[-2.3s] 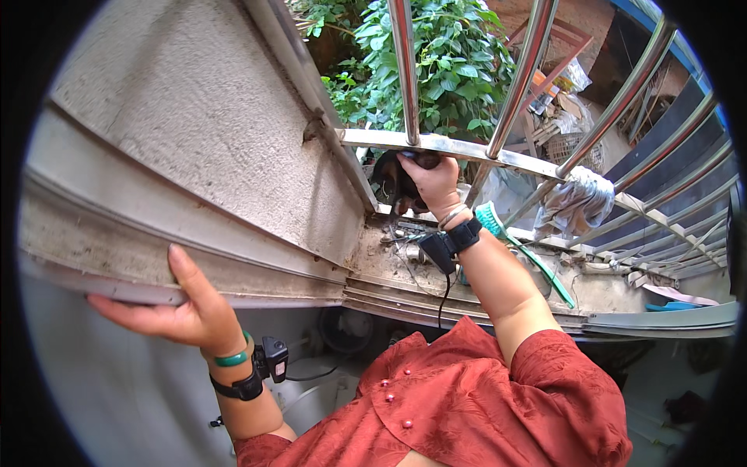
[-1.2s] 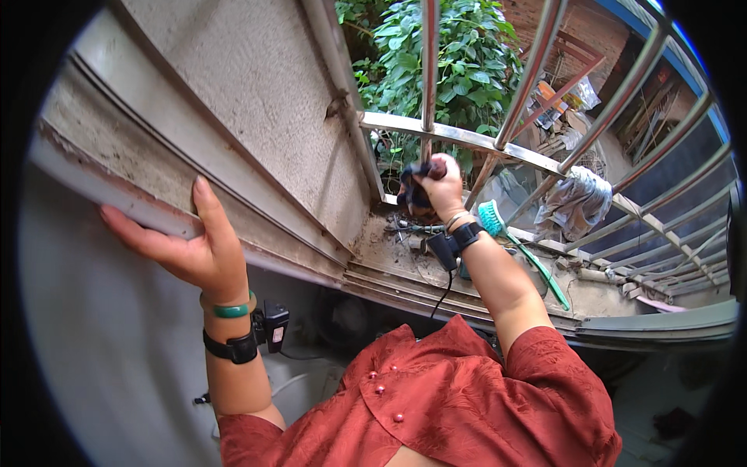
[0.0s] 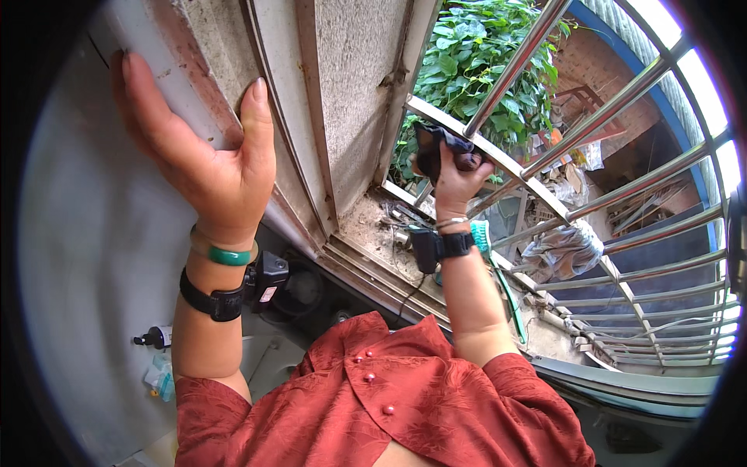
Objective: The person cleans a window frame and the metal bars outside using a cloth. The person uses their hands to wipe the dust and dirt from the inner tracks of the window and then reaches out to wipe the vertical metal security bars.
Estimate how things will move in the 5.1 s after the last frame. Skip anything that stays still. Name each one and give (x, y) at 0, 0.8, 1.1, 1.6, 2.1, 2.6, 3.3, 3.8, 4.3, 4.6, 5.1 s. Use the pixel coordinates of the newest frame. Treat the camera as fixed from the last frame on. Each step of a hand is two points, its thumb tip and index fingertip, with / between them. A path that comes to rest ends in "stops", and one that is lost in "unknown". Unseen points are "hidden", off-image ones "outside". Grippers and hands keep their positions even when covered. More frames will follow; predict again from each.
dark navy and brown cloth: (441, 152) (417, 199) (429, 187) (435, 167) (445, 166) (442, 181) (429, 167) (453, 201) (470, 165) (479, 171) (466, 171)
left hand: (261, 80)/(135, 58) (264, 88)/(141, 65) (281, 70)/(155, 41) (278, 69)/(147, 44) (276, 69)/(147, 40) (266, 76)/(155, 45) (253, 84)/(133, 67) (271, 78)/(155, 45) stops
right hand: (443, 146)/(480, 143) (419, 194)/(439, 178) (433, 177)/(450, 163) (479, 150)/(468, 136) (473, 149)/(471, 143) (455, 162)/(482, 151) (442, 145)/(461, 134) (460, 190)/(483, 175) (477, 159)/(486, 142) (485, 170)/(488, 159) (475, 161)/(479, 145)

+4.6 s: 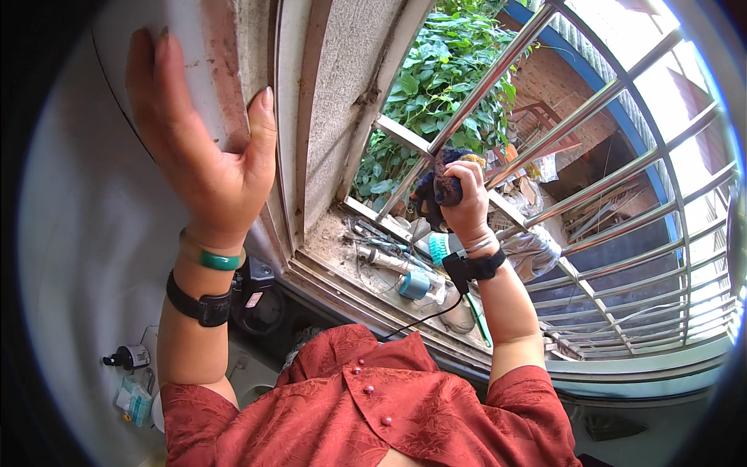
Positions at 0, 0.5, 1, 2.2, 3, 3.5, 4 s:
dark navy and brown cloth: (441, 184) (430, 185) (405, 211) (416, 228) (491, 285) (479, 292) (459, 289)
left hand: (268, 85)/(179, 33) (270, 85)/(176, 31) (274, 87)/(165, 42) (256, 94)/(169, 39) (383, 231)/(371, 229) (367, 218)/(359, 223) (349, 209)/(348, 204)
right hand: (447, 184)/(450, 173) (437, 175)/(442, 161) (419, 187)/(442, 175) (422, 224)/(441, 206) (500, 285)/(530, 276) (483, 290)/(510, 278) (460, 288)/(488, 272)

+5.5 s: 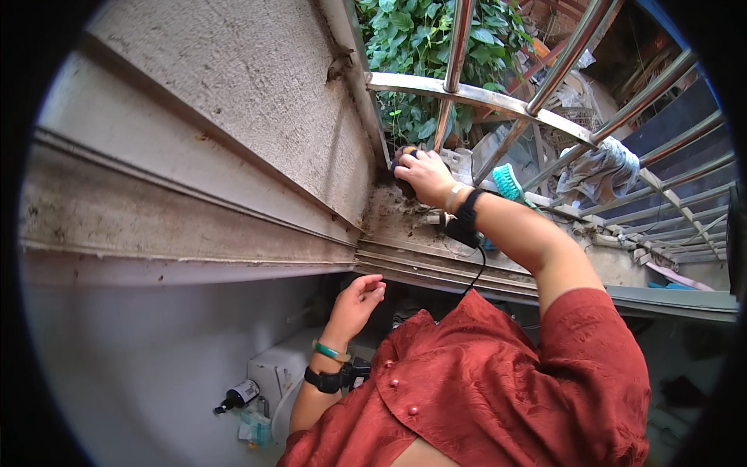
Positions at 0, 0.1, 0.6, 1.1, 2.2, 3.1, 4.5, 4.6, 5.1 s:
dark navy and brown cloth: (406, 169) (417, 175) (439, 172) (448, 169) (480, 167) (478, 177) (454, 186) (471, 188) (472, 89)
left hand: (380, 289)/(379, 276) (393, 286)/(394, 273) (402, 285)/(403, 272) (393, 280)/(393, 266) (461, 107)/(429, 67) (448, 10)/(438, 6) (461, 15)/(435, 4) (462, 17)/(433, 5) (457, 12)/(446, 6)
right hand: (413, 185)/(401, 176) (433, 194)/(421, 184) (445, 164)/(441, 157) (455, 174)/(449, 162) (473, 172)/(491, 155) (468, 174)/(487, 161) (454, 186)/(456, 175) (473, 181)/(477, 163) (462, 101)/(468, 77)

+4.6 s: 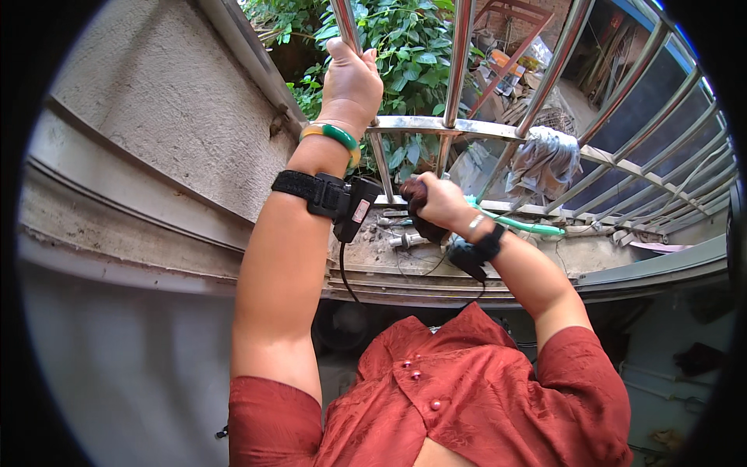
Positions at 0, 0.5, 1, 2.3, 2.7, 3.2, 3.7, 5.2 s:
dark navy and brown cloth: (420, 205) (393, 117) (479, 207) (549, 219) (463, 126) (538, 215) (529, 144) (539, 197)
light grey rag: (544, 161) (544, 161) (544, 161) (425, 125) (419, 118) (430, 133) (430, 123) (418, 132)
left hand: (375, 55)/(347, 51) (367, 53)/(356, 50) (362, 68)/(344, 51) (377, 90)/(379, 72) (411, 95)/(401, 72) (421, 80)/(415, 72) (461, 116)/(439, 94) (461, 110)/(440, 106)
right hand: (420, 199)/(422, 182) (386, 131)/(387, 108) (483, 206)/(502, 173) (549, 216)/(574, 178) (465, 130)/(471, 107) (540, 183)/(551, 158) (515, 147)/(520, 120) (546, 187)/(565, 165)

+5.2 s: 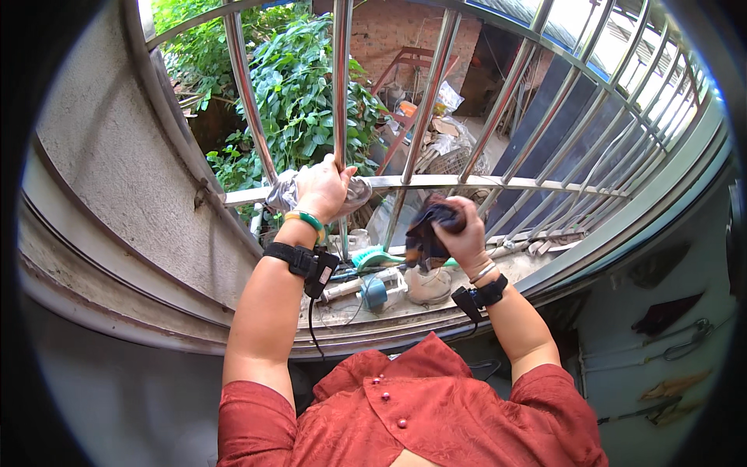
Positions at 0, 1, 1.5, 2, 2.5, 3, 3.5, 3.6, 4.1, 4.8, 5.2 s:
dark navy and brown cloth: (433, 231) (410, 188) (434, 243) (394, 219) (395, 243) (473, 257) (484, 267) (481, 263) (494, 259) (483, 265) (476, 266)
green long-handled scrub brush: (394, 258) (394, 258) (394, 258) (394, 258) (394, 258) (405, 261) (384, 263) (366, 264) (340, 266) stops
blue tape roll: (373, 293) (373, 293) (373, 293) (373, 293) (373, 293) (373, 293) (373, 293) (373, 293) (374, 291) (347, 298) (332, 297)
white plastic pipe fitting: (354, 286) (354, 286) (354, 286) (354, 286) (354, 286) (354, 286) (354, 286) (354, 286) (375, 276) (337, 280) (325, 283)
left hand: (354, 168)/(337, 167) (350, 168)/(334, 168) (349, 164)/(331, 164) (346, 167)/(330, 169) (347, 176)/(329, 157) (397, 266)/(397, 264) (363, 268)/(363, 268) (341, 272)/(341, 272) (365, 295)/(362, 279) (348, 302)/(353, 295) (327, 304)/(331, 287)
right hand: (439, 220)/(452, 197) (417, 192)/(433, 164) (431, 227)/(448, 207) (386, 215)/(406, 196) (393, 238)/(404, 219) (481, 253)/(496, 231) (488, 264)/(503, 242) (485, 261)/(500, 240) (498, 254)/(515, 236) (489, 259)/(505, 241) (480, 259)/(496, 240)

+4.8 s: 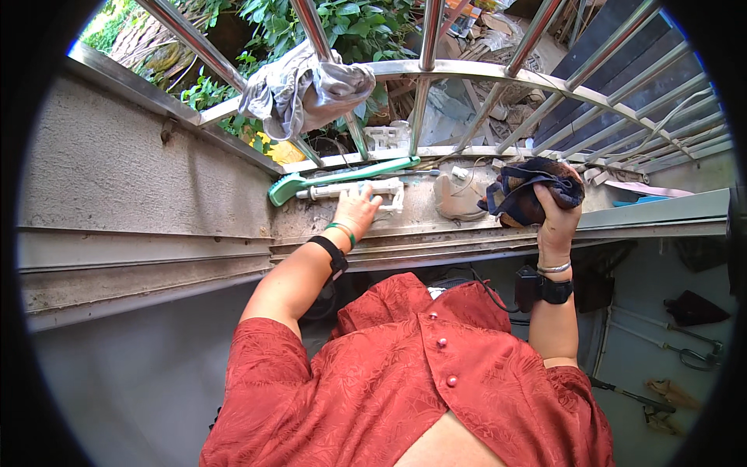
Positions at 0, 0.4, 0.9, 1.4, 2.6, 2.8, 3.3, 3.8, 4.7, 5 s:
dark navy and brown cloth: (529, 191) (520, 191) (536, 204) (555, 229) (553, 224) (556, 231) (555, 228) (549, 220) (542, 225) (548, 228)
blue tape roll: (366, 207) (348, 206) (345, 205) (342, 203) (342, 203) (342, 203) (342, 203) hidden hidden hidden
white plastic pipe fitting: (349, 190) (332, 195) (342, 190) (359, 182) stops
left hand: (368, 211)/(374, 203) (343, 214)/(348, 194) (391, 122)/(392, 108) (418, 172)/(418, 159) (478, 137)/(481, 133) (477, 174)/(475, 170) (437, 136)/(438, 131) (401, 161)/(401, 159) (385, 167)/(382, 165) (445, 115)/(440, 115)
right hand: (538, 186)/(561, 167) (526, 184)/(549, 163) (544, 200)/(567, 182) (555, 227)/(583, 211) (551, 224)/(578, 206) (553, 231)/(580, 213) (551, 228)/(575, 209) (542, 222)/(566, 194) (540, 224)/(566, 198) (546, 227)/(573, 203)

